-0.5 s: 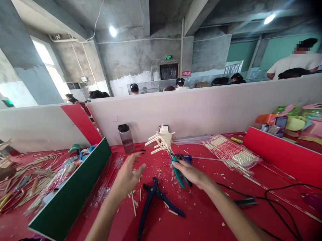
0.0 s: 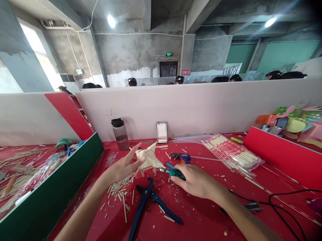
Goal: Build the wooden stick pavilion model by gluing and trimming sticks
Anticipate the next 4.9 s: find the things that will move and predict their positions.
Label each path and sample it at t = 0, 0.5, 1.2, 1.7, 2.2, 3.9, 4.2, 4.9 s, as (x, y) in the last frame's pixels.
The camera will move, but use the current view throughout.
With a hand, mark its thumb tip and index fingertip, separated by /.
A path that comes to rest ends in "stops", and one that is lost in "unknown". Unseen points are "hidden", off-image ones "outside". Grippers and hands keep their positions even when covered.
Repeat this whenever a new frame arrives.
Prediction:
wooden stick pavilion model: (148, 158) (151, 155) (149, 154) (149, 154) (149, 153) hidden (148, 154) (144, 150)
teal-handled cutting pliers: (174, 173) (174, 168) (173, 168) (174, 169) (174, 168) (173, 168) (173, 170) (165, 170)
left hand: (143, 158)/(141, 147) (149, 157)/(147, 148) stops
right hand: (172, 177)/(173, 174) (172, 171)/(173, 171) (172, 170)/(172, 169) (172, 172)/(172, 170) (171, 171)/(171, 170) (170, 170)/(175, 172) (170, 171)/(177, 177) (163, 173)/(169, 180)

